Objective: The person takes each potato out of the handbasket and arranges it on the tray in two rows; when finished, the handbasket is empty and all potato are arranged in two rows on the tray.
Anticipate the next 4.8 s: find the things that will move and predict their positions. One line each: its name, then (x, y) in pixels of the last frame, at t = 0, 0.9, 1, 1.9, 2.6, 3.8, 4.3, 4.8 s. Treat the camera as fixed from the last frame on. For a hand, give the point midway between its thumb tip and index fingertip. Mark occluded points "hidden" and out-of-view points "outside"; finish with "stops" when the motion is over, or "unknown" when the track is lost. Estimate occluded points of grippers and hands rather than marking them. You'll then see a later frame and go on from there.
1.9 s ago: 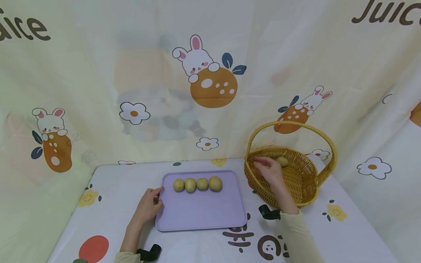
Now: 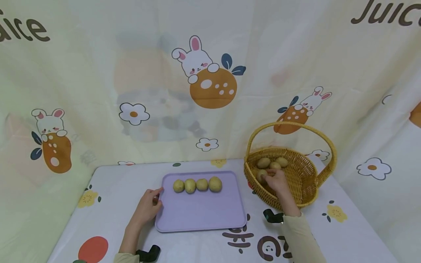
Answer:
small yellow potato: (262, 175) (251, 167) (247, 168) (200, 185) (180, 201) (178, 197) stops
right hand: (269, 172) (261, 163) (257, 164) (209, 180) (191, 195) (189, 193) (195, 189) (209, 179)

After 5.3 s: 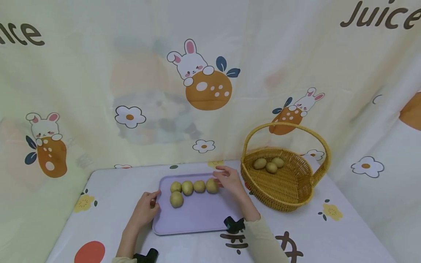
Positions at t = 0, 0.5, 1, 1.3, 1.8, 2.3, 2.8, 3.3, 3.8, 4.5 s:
small yellow potato: (272, 167) (272, 167) (272, 167) (270, 167) (270, 168) (268, 170) (266, 172) (265, 173) (261, 172) (252, 171)
right hand: (222, 169) (253, 158) (275, 161) (276, 165) (276, 164) (276, 164) (273, 168) (273, 169) (268, 167) (262, 167)

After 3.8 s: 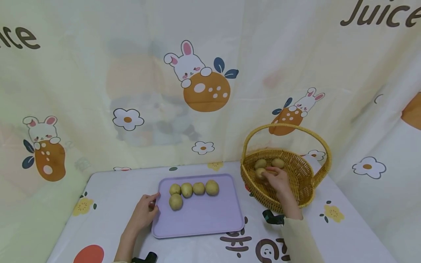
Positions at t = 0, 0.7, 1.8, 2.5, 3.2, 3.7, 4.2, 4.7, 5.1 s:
small yellow potato: (261, 173) (252, 173) (210, 190) (195, 203) (190, 203) stops
right hand: (269, 169) (262, 169) (221, 186) (205, 199) (200, 198) (199, 197) (198, 198) (199, 198) (207, 195)

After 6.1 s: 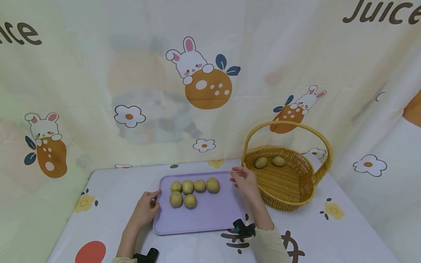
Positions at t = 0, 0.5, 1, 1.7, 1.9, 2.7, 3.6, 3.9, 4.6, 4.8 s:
right hand: (238, 169) (262, 159) (272, 160) (267, 162) (267, 160) (263, 165) (263, 162) (263, 160) stops

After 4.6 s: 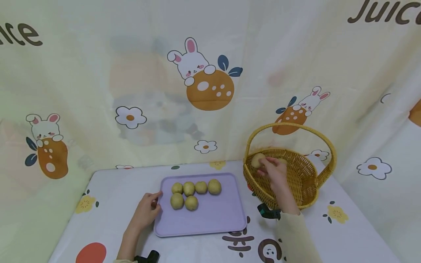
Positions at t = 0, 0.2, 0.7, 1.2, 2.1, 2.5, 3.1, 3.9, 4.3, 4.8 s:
small yellow potato: (258, 161) (256, 162) (235, 177) (207, 197) (203, 200) stops
right hand: (267, 157) (266, 159) (244, 173) (216, 192) (213, 195) (218, 192) (241, 175) (282, 156) (288, 157) (288, 158)

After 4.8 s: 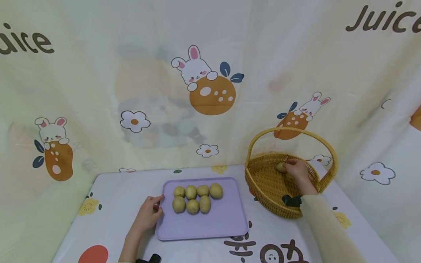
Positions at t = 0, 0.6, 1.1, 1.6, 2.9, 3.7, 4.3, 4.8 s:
small yellow potato: (282, 167) (282, 168) (278, 169) (278, 170) (249, 176) (223, 200) (220, 206) (219, 206)
right hand: (290, 162) (290, 163) (285, 166) (284, 165) (257, 174) (232, 196) (228, 202) (229, 202)

